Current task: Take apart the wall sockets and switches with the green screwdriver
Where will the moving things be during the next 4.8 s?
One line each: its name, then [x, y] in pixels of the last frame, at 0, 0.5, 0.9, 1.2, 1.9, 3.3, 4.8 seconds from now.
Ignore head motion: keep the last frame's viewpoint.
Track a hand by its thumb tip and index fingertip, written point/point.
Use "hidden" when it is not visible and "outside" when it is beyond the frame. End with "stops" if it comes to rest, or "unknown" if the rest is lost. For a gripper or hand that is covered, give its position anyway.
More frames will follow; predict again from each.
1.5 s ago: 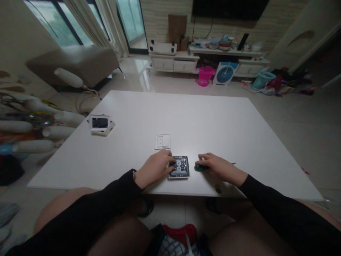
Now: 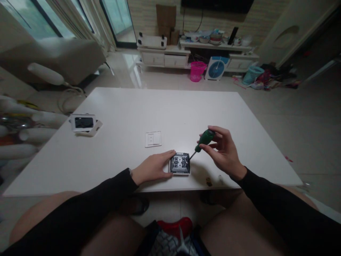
green screwdriver: [200, 146] [198, 150] [199, 152] [198, 152] [194, 153] stops
right hand: [201, 146]/[207, 128] [199, 154]/[205, 135] [200, 154]/[207, 136] [199, 157]/[205, 139] [199, 157]/[197, 142] [196, 158]/[193, 146] [198, 156]/[203, 141]

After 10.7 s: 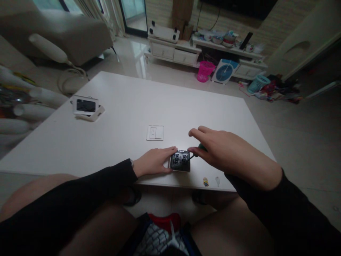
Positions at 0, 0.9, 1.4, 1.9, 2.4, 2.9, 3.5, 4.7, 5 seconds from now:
right hand: [193, 149]/[192, 143] [195, 144]/[194, 141] [196, 144]/[194, 141] [196, 147]/[191, 144] [195, 148]/[190, 145] [195, 143]/[194, 141] [200, 147]/[195, 147] [194, 149]/[190, 142] [196, 149]/[191, 144]

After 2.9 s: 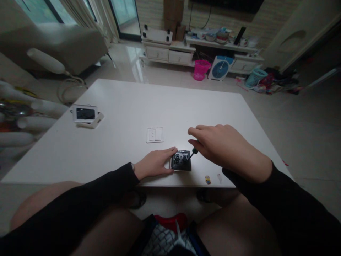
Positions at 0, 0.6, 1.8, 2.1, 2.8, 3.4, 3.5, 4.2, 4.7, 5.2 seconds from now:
green screwdriver: [196, 150] [196, 151] [195, 150] [195, 150] [195, 151] [198, 148] [198, 149] [198, 140] [198, 152] [191, 156]
right hand: [194, 142]/[193, 140] [199, 146]/[193, 145] [193, 148]/[189, 141] [195, 148]/[189, 144] [195, 145]/[191, 143] [194, 148]/[191, 143] [195, 143]/[196, 141] [196, 131]/[197, 122] [192, 157]/[194, 157] [192, 160]/[191, 160]

